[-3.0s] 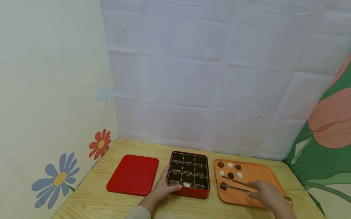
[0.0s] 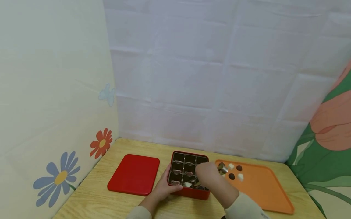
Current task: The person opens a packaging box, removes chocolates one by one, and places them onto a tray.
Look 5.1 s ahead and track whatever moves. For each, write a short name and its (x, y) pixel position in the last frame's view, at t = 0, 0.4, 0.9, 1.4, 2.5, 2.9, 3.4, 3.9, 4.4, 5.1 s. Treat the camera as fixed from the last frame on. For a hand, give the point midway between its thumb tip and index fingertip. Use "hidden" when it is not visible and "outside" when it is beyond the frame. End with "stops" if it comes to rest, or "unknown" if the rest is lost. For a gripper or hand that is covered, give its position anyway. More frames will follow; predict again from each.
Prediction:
metal tongs: (208, 176) (212, 178) (216, 180) (223, 182) (256, 194) (263, 199) (268, 205) (268, 205) (267, 205) (262, 196)
white chocolate: (188, 184) (187, 184) (188, 180) (192, 177) (222, 176) (231, 181) (238, 187) (237, 188) stops
right hand: (198, 179) (201, 183) (204, 185) (209, 186) (239, 193) (249, 200) (256, 207) (256, 208) (254, 208) (247, 196)

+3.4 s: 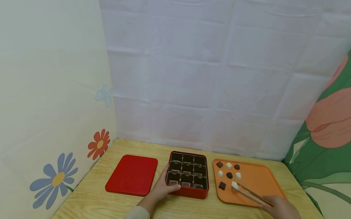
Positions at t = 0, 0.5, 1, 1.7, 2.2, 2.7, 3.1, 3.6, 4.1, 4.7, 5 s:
metal tongs: (265, 203) (265, 203) (264, 203) (260, 194) (244, 183) (236, 181) (230, 179) (224, 177) (218, 176) (219, 176) (225, 179)
right hand: (253, 205) (253, 206) (252, 206) (244, 194) (229, 186) (223, 186) (218, 186) (216, 185) (210, 182) (211, 182) (214, 186)

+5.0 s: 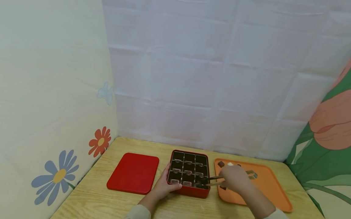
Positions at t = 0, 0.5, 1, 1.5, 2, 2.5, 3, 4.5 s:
metal tongs: (227, 179) (235, 184) (252, 188) (268, 195) (274, 198) (277, 202) (277, 202) (273, 192)
dark round chocolate: (198, 185) (199, 178) (214, 175) (231, 176) (239, 181) (244, 186) stops
right hand: (215, 185) (221, 187) (236, 188) (251, 193) (260, 198) (265, 203) (265, 204) (261, 193)

